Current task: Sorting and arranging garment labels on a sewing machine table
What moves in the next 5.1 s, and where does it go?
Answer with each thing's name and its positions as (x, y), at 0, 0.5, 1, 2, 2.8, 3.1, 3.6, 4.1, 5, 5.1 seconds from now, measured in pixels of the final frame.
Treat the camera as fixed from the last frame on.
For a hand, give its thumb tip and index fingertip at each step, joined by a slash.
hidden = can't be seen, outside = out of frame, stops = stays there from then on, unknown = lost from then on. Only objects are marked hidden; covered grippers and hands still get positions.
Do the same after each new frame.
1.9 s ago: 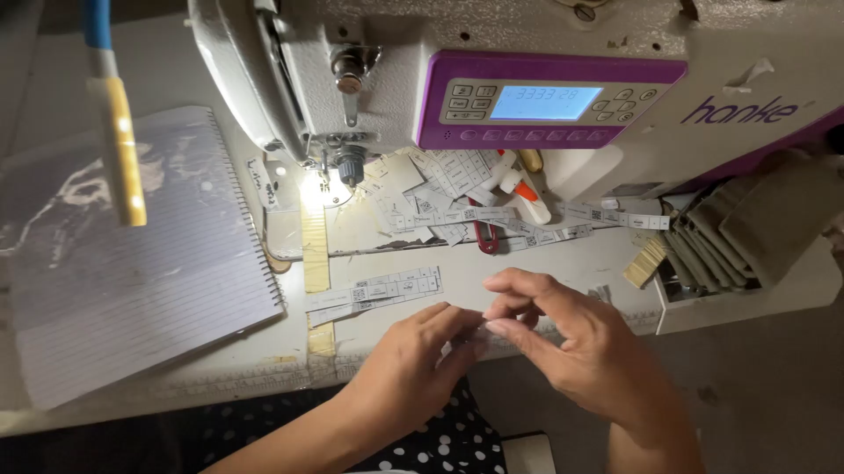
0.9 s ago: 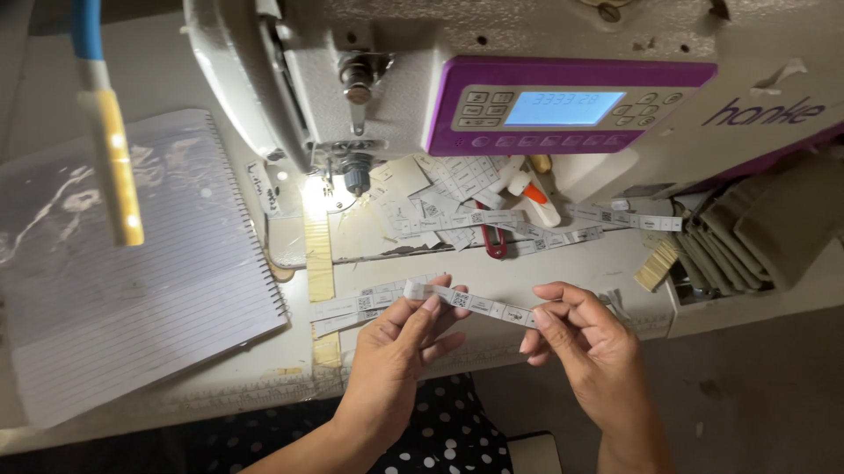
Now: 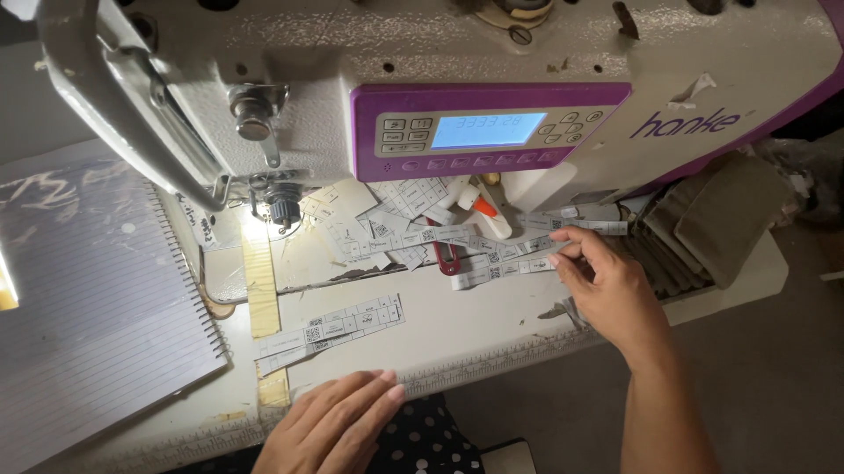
narrow white label strip: (505, 269) (500, 261) (480, 271) (480, 271) (480, 271) (480, 271) hidden hidden hidden hidden
narrow white label strip: (411, 238) (411, 238) (412, 239) (439, 246) (471, 302) (492, 280) (499, 274) (507, 266) hidden hidden
narrow white label strip: hidden hidden hidden hidden (451, 241) (451, 241) (449, 242) (471, 229) hidden hidden
left hand: (388, 423)/(400, 386) (348, 400)/(349, 364) (348, 397)/(351, 361) (411, 301)/(431, 274) (416, 320)/(435, 304) (478, 362)/(479, 311) (514, 360)/(494, 304) (509, 360)/(491, 298) stops
right hand: (555, 263)/(555, 244) (544, 261)/(561, 228) (473, 244)/(465, 221) (471, 288)/(447, 263) (531, 318)/(519, 304) (538, 280)/(534, 259) (468, 265)/(468, 236) (506, 249)/(504, 222) (468, 236)/(466, 219) (457, 226)/(462, 206)

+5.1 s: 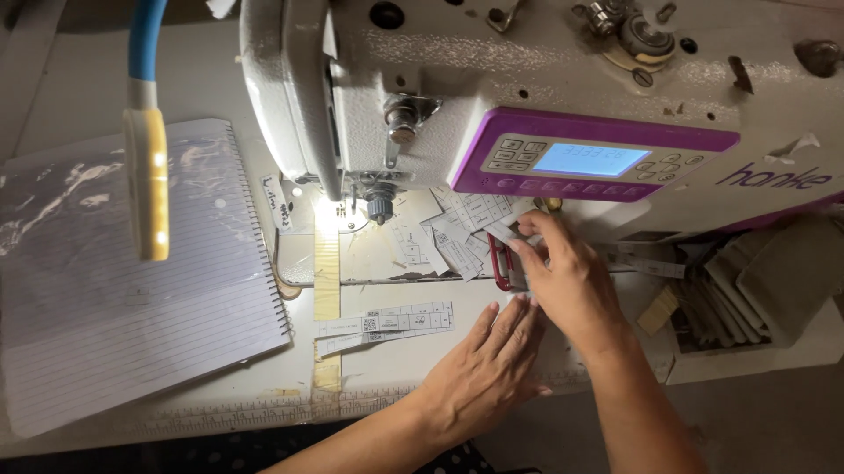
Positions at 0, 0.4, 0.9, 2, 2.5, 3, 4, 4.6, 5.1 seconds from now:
narrow white label strip: (502, 233) (505, 231) (543, 252) (580, 312) (579, 361) (551, 300) hidden hidden hidden
three-row white label sheet: (483, 209) (483, 209) (483, 209) (483, 209) (483, 209) (483, 209) (485, 216) (477, 219) (572, 291)
left hand: (550, 390)/(544, 316) (550, 389)/(538, 321) (550, 390)/(542, 321) (576, 379)/(574, 359) (557, 379)/(546, 373) (509, 341)/(533, 301) (538, 376)/(544, 330) (538, 378)/(538, 330) (518, 390)/(542, 360)
right hand: (515, 247)/(523, 228) (517, 240)/(516, 224) (595, 265)/(591, 248) (595, 363)/(604, 336) (599, 370)/(568, 315) (570, 300)/(568, 268) (498, 218)/(521, 225) (539, 222)/(539, 219) (630, 296)/(626, 286)

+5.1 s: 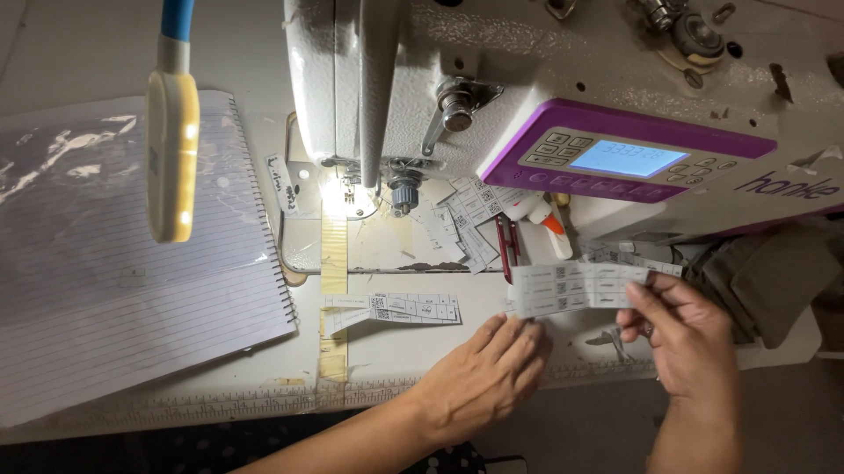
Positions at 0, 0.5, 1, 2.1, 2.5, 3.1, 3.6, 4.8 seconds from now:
three-row white label sheet: (576, 287) (560, 286) (537, 304) (537, 304) (537, 304) (537, 304) (537, 304) hidden
wide four-row white label sheet: (485, 201) (485, 201) (485, 201) (525, 219) (582, 286) (474, 292) (486, 306) (573, 315)
left hand: (521, 382)/(544, 353) (463, 361)/(447, 292) (468, 364)/(458, 301) (460, 379)/(443, 309) (469, 360)/(449, 288) (452, 285)/(461, 260) (433, 293)/(440, 279) (533, 411)/(529, 334)
right hand: (631, 294)/(627, 283) (608, 291)/(611, 288) (578, 261)/(579, 245) (561, 222)/(573, 213) (580, 299)/(608, 267) (516, 339)/(520, 300) (562, 326)/(554, 303) (606, 317)/(616, 290)

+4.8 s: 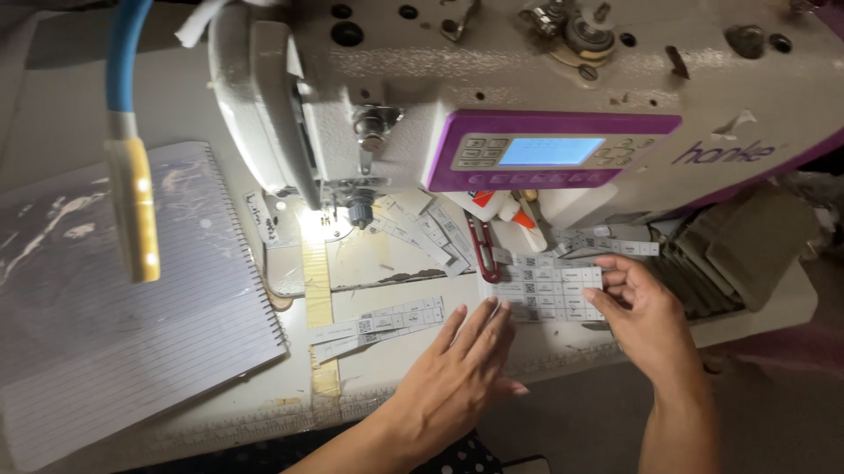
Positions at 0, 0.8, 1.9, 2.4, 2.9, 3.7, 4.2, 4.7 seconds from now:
two-row white label sheet: hidden hidden (469, 205) (513, 222) (459, 253) (460, 297) (470, 304) (470, 383)
left hand: (525, 392)/(513, 319) (442, 346)/(430, 304) (440, 277)/(412, 243) (443, 260)/(434, 220) (450, 268)/(462, 259) (416, 291)/(427, 265) (423, 297)/(438, 278) (422, 419)/(432, 388)
right hand: (588, 295)/(595, 268) (432, 224)/(438, 212) (511, 205)/(511, 202) (572, 240)/(578, 221) (502, 312)/(502, 253) (527, 305)/(526, 273) (534, 315)/(532, 288) (527, 363)/(521, 340)

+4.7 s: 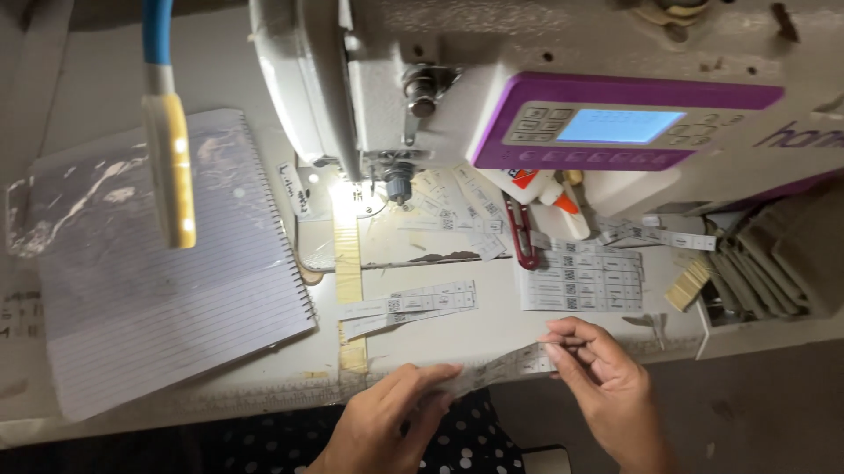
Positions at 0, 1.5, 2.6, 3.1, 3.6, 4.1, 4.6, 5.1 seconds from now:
two-row white label sheet: (494, 369) (419, 304) (410, 308) stops
left hand: (445, 400)/(456, 370) (414, 361)/(437, 325) (436, 373)/(447, 332) (463, 374)/(444, 325) (463, 378)/(449, 329) stops
right hand: (553, 353)/(548, 329) (477, 301)/(480, 272) (475, 303)/(478, 274) (474, 305)/(475, 277) (506, 277)/(499, 255) (488, 245)/(480, 219) (491, 243)/(480, 221) (499, 229)/(484, 207)

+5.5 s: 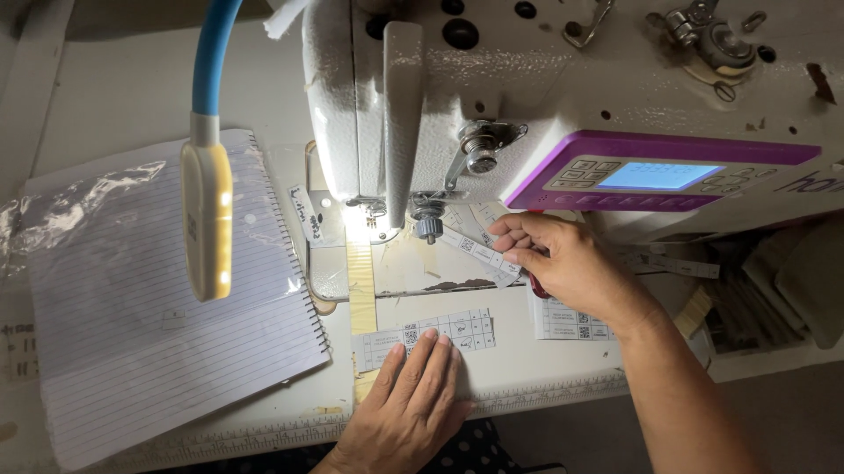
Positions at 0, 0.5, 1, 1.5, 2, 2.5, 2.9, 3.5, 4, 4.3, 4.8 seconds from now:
narrow white label strip: (477, 250) (461, 312) (451, 314) (443, 323) (440, 325) (442, 326) (446, 333) (446, 328) (439, 328) (424, 329) (430, 327)
left hand: (473, 405)/(459, 358) (472, 399)/(458, 351) (470, 398)/(458, 351) (469, 398)/(453, 350) (471, 401)/(455, 349) (470, 401)/(453, 353) (467, 401)/(450, 359) (469, 402)/(449, 358) (467, 397)/(442, 347) (471, 399)/(442, 357) (470, 398)/(447, 346)
right hand: (508, 252)/(493, 237) (495, 311)/(484, 287) (487, 313)/(471, 299) (479, 320)/(462, 309) (478, 322)/(462, 312) (482, 324)/(468, 321) (493, 331)/(475, 325) (492, 326)/(471, 317) (491, 320)/(468, 317) (475, 329)/(450, 317) (473, 326)/(462, 289)

